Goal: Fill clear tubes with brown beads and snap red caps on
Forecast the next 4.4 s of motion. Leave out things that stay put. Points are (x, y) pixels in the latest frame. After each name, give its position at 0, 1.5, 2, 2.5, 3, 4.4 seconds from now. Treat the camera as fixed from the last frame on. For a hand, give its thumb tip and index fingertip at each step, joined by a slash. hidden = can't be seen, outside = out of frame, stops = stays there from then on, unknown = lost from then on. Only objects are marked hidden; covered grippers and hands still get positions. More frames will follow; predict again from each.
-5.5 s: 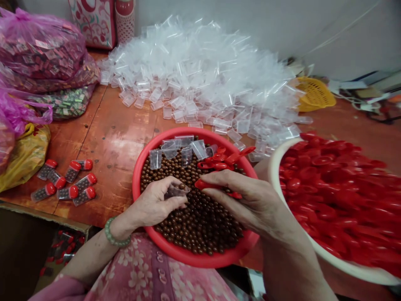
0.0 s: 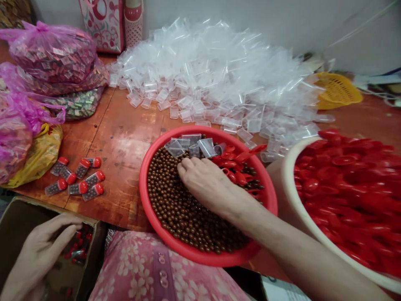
left hand: (85, 219)/(91, 214) (191, 195)/(192, 178) (189, 202)/(196, 190) (189, 201)/(194, 194) (187, 192)/(191, 187) (200, 195)/(190, 190)
right hand: (188, 174)/(182, 175) (190, 193)/(177, 178) (193, 198)/(190, 193) (192, 197)/(190, 195) (202, 203)/(196, 189) (201, 169)/(200, 177)

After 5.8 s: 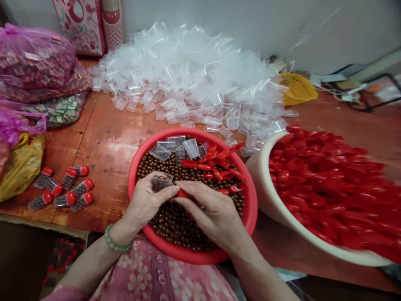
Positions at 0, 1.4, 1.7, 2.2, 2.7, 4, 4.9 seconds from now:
clear plastic tube: (161, 181) (164, 191) (166, 189) (165, 191) (171, 194) (164, 192) (140, 226)
red plastic cap: (182, 194) (182, 191) (190, 180) (173, 181) (174, 183) (168, 183) (140, 217)
left hand: (179, 187)/(171, 186) (191, 201)/(170, 194) (185, 194)/(176, 190) (187, 197)/(185, 187) (184, 200)/(184, 196) (186, 200)/(189, 192) (132, 209)/(147, 213)
right hand: (180, 198)/(173, 187) (171, 197)/(171, 186) (181, 187)/(179, 171) (170, 184)/(167, 178) (174, 187)/(170, 181) (161, 200)/(161, 173) (152, 227)/(139, 203)

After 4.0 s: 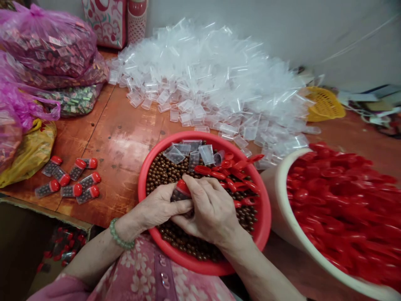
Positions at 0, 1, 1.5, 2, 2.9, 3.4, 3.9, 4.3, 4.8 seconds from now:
clear plastic tube: (179, 195) (150, 227) hidden hidden hidden hidden hidden hidden hidden
red plastic cap: (184, 186) (152, 217) hidden hidden hidden hidden hidden hidden hidden
clear plastic tube: (174, 155) (174, 155) (167, 156) (172, 174) (175, 194) (183, 199) stops
left hand: (205, 207)/(204, 199) (144, 209)/(158, 214) unknown
right hand: (173, 203)/(179, 175) (164, 230)/(153, 204) (168, 160)/(167, 155) (172, 180)/(171, 175) (176, 203)/(164, 188) (186, 210)/(171, 190) (190, 211)/(173, 194) (188, 208)/(179, 190) (193, 207)/(198, 193)

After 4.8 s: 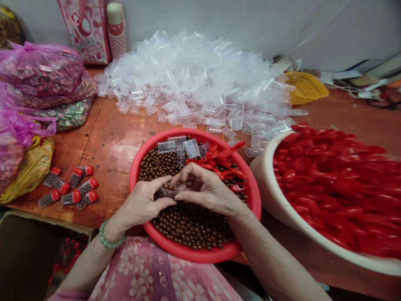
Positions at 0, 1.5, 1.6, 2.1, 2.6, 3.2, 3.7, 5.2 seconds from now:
clear plastic tube: (167, 192) (162, 175) (161, 175) (161, 181) (160, 179) (153, 173) (149, 172) (155, 173)
red plastic cap: hidden (190, 164) (190, 164) (190, 182) (183, 180) (175, 178) (177, 176) (178, 165)
left hand: (175, 202)/(178, 179) (174, 186)/(172, 171) (175, 187)/(171, 171) (175, 190)/(175, 178) (176, 189)/(174, 179) (175, 185)/(170, 167) (172, 178)/(168, 171) (177, 180)/(174, 176)
right hand: (175, 197)/(182, 185) (189, 166)/(191, 166) (189, 166)/(190, 166) (184, 172)/(171, 166) (191, 179)/(175, 177) (175, 176)/(176, 176) (180, 180)/(175, 168) (180, 164)/(179, 157)

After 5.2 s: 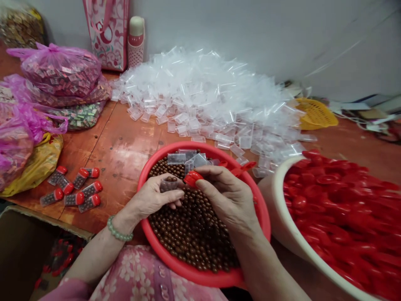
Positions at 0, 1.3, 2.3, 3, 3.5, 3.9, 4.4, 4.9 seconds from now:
red plastic cap: (193, 179) (182, 178) (186, 177) (194, 174) (178, 175) (179, 176) (176, 175) (171, 170)
left hand: (192, 195)/(186, 190) (189, 202)/(190, 191) (189, 194)/(187, 186) (189, 195)/(189, 186) (187, 193)/(185, 187) (181, 194)/(185, 188) (186, 192)/(186, 187) (180, 184)/(180, 189)
right hand: (195, 179)/(195, 171) (185, 180)/(178, 173) (192, 181)/(183, 172) (201, 178)/(193, 168) (183, 179)/(183, 175) (184, 179)/(186, 175) (182, 181)/(183, 177) (166, 191)/(170, 166)

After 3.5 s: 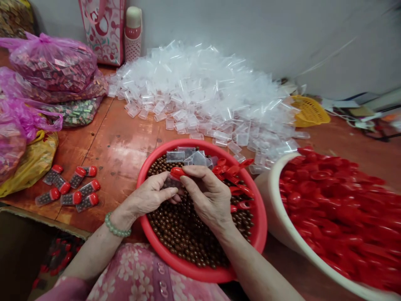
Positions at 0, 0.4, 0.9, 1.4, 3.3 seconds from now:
clear plastic tube: (173, 183) (173, 183) (171, 183) (169, 179) (169, 200)
red plastic cap: (177, 173) (178, 175) (176, 174) (171, 168) (166, 186)
left hand: (187, 192)/(184, 186) (181, 192)/(184, 186) (186, 191)/(185, 186) (180, 183)/(179, 188) (162, 178)/(170, 185)
right hand: (183, 177)/(182, 173) (184, 177)/(186, 173) (182, 180)/(183, 175) (165, 189)/(169, 164) (161, 197)/(161, 175)

